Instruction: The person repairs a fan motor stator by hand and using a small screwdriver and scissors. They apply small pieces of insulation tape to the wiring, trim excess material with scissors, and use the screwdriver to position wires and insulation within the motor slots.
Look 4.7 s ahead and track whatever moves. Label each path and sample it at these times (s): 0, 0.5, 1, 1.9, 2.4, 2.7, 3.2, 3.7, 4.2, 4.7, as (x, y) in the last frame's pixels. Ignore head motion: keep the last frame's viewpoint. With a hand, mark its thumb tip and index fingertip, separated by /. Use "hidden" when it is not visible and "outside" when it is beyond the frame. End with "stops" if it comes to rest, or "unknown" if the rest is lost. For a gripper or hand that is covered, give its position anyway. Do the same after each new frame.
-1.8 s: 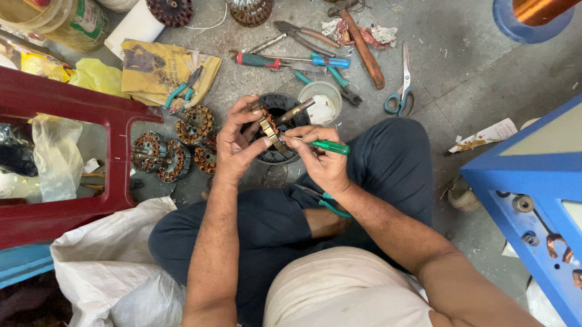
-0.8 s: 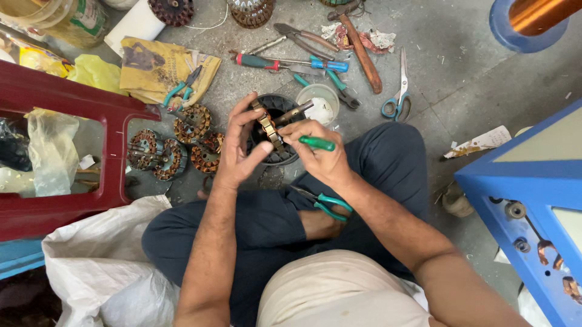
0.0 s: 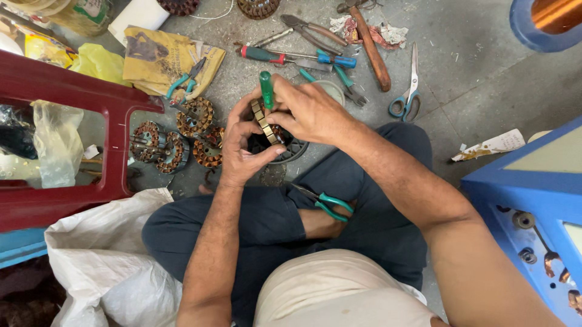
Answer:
copper-wound fan stator with steel shaft: (266, 124) (265, 124) (268, 123) (273, 125) (278, 124) (280, 121) (284, 120) (272, 111) stops
small green-handled screwdriver: (268, 98) (273, 96) (296, 120) (372, 93) stops
blue-handled scissors: (412, 90) (412, 90) (412, 90) (412, 90) (412, 90) (412, 90) (412, 90) (412, 90) (414, 77) (415, 72)
small white insulation piece: hidden hidden hidden hidden hidden hidden hidden (317, 148) (296, 176) (281, 159)
left hand: (287, 151)/(263, 129) (285, 149)/(265, 131) (286, 148)/(267, 130) (292, 153)/(256, 108) (296, 152)/(267, 103) (299, 153)/(272, 100) (303, 156)/(276, 94) (296, 177)/(293, 163) (294, 179)/(293, 173) (280, 166)/(278, 156)
right hand: (270, 118)/(271, 89) (270, 117)/(265, 79) (280, 128)/(289, 117) (379, 102)/(380, 84) (327, 103)/(322, 101) (322, 104)/(319, 103) (328, 96)/(320, 92) (324, 149)/(324, 142) (411, 86)/(412, 77) (417, 88)/(426, 73)

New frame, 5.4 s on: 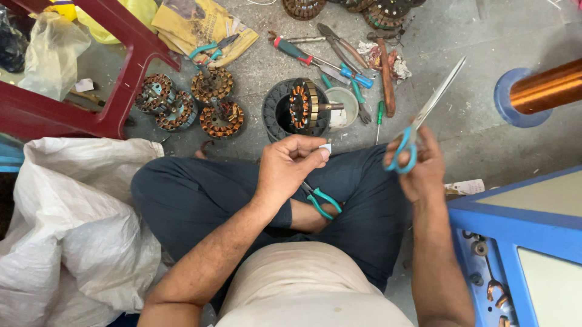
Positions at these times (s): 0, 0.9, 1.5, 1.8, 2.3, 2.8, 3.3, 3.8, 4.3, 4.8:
blue-handled scissors: (418, 123) (355, 179) (362, 171) (354, 169) (353, 169) (402, 140) (405, 129) (412, 132) stops
small white insulation piece: (325, 148) (354, 138) (352, 129) (352, 124) (352, 124) (340, 133) (313, 153) (326, 157) (328, 162) (330, 164)
left hand: (323, 153)/(322, 143) (353, 140)/(354, 132) (351, 131)/(356, 118) (349, 126)/(350, 116) (349, 125)/(352, 117) (337, 135)/(339, 126) (310, 155)/(310, 142) (321, 158)/(321, 152) (323, 164)/(324, 159) (325, 168)/(328, 159)
right hand: (399, 155)/(413, 122) (335, 224)/(353, 176) (347, 216)/(358, 168) (340, 211)/(351, 164) (336, 212)/(352, 165) (380, 162)/(412, 127) (391, 141)/(406, 126) (333, 161)/(331, 155) (334, 164)/(336, 159) (333, 169)/(335, 159)

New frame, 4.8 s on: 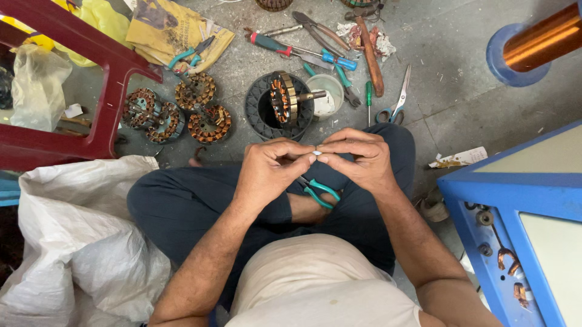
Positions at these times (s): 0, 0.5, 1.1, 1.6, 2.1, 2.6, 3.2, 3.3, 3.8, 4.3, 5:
copper-wound fan stator with steel shaft: (284, 99) (284, 99) (284, 99) (284, 99) (284, 99) (298, 102) (291, 111) stops
small white insulation piece: (316, 153) (316, 150) (315, 153) (316, 154) (320, 143) (314, 104) (299, 112) stops
left hand: (311, 158)/(312, 149) (312, 155)/(312, 148) (312, 160)/(312, 152) (311, 159)/(312, 152) (313, 152)/(316, 144) (309, 123)/(306, 82) (283, 115)/(289, 93) (284, 116)/(290, 93) (287, 115)/(292, 93) (288, 115)/(292, 93) (289, 122)/(291, 91)
right hand: (321, 157)/(321, 147) (320, 154)/(321, 144) (320, 156)/(322, 150) (322, 158)/(321, 149) (324, 151)/(322, 138) (319, 114)/(317, 100) (307, 117)/(300, 107) stops

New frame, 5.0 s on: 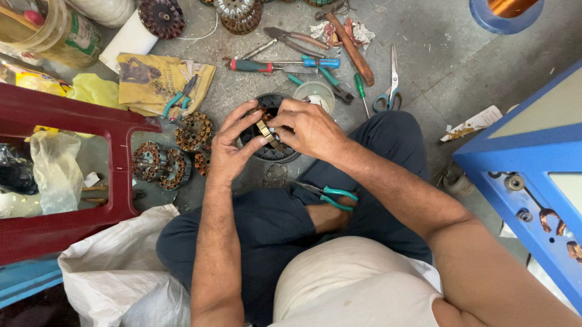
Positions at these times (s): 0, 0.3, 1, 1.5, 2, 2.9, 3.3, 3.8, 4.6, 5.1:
small green-handled screwdriver: (362, 94) (362, 94) (362, 94) (362, 94) (362, 94) (362, 94) (362, 94) (357, 93) (287, 138) (278, 138)
small white insulation piece: (272, 130) (274, 131) (280, 134) (277, 138) (277, 136) hidden hidden hidden (271, 145) (270, 143)
left hand: (269, 142)/(260, 113) (270, 141)/(262, 113) (273, 134)/(264, 117) (273, 134)/(264, 120) (275, 135)/(268, 122) (269, 125)/(261, 124) (256, 141)/(246, 104) (281, 154)/(249, 107) (270, 148)/(261, 109) (270, 146)/(261, 109)
right hand: (278, 132)/(271, 124) (281, 137)/(273, 127) (291, 127)/(286, 119) (293, 122)/(290, 117) (289, 124)/(285, 119) (280, 123)/(274, 105) (366, 86)/(369, 82) (362, 103)/(372, 93) (305, 142)/(291, 131) (296, 138)/(284, 131)

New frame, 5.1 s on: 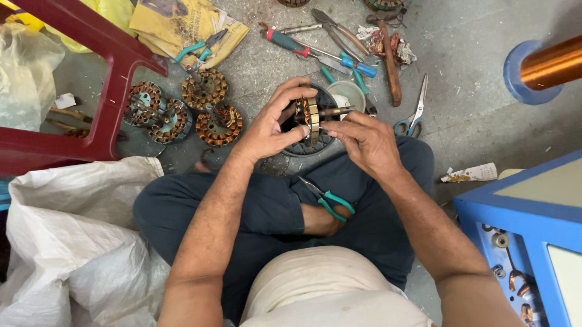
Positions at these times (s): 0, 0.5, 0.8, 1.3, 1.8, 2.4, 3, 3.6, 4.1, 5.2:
small green-handled screwdriver: (327, 129) (315, 133) (311, 138) (344, 161) (330, 144) (301, 146) (300, 138) (317, 139) (292, 153) (293, 174)
left hand: (304, 133)/(314, 94) (305, 130)/(314, 93) (306, 130)/(315, 93) (306, 136)/(317, 90) (310, 138)/(318, 91) (311, 138)/(319, 92) (310, 138)/(317, 91) (317, 149)/(310, 98) (308, 140)/(311, 99) (311, 135)/(314, 100)
right hand: (331, 134)/(324, 123) (328, 132)/(325, 123) (329, 131)/(326, 124) (375, 141)/(367, 128) (348, 128)/(351, 116) (326, 128)/(338, 103) (319, 124)/(330, 110) (333, 133)/(344, 122) (322, 135)/(335, 125) (323, 146)/(338, 143)

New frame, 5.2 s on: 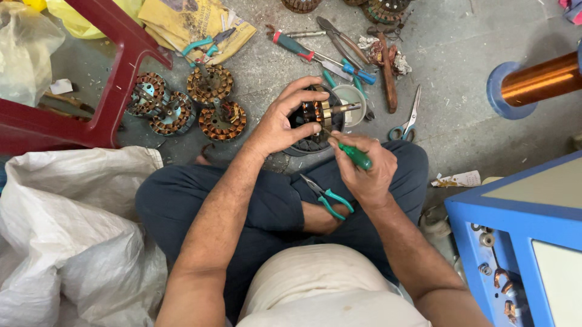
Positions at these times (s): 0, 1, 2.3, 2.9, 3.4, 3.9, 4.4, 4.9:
copper-wound fan stator with steel shaft: (321, 114) (321, 115) (307, 117) stops
small green-handled screwdriver: (344, 148) (335, 158) (333, 155) (345, 130) (341, 142) (340, 134) (345, 106) (337, 107)
left hand: (317, 131)/(325, 97) (318, 133)/(326, 97) (298, 125)/(305, 105) (299, 125)/(303, 106) (297, 125)/(301, 104) (299, 124)/(304, 102) (313, 141)/(301, 113) (312, 142)/(303, 119)
right hand: (332, 141)/(348, 139) (323, 143)/(329, 144) (325, 143)/(334, 140) (329, 128)/(340, 124) (327, 135)/(337, 134) (327, 130)/(334, 127) (330, 111)/(340, 93) (326, 112)/(334, 101)

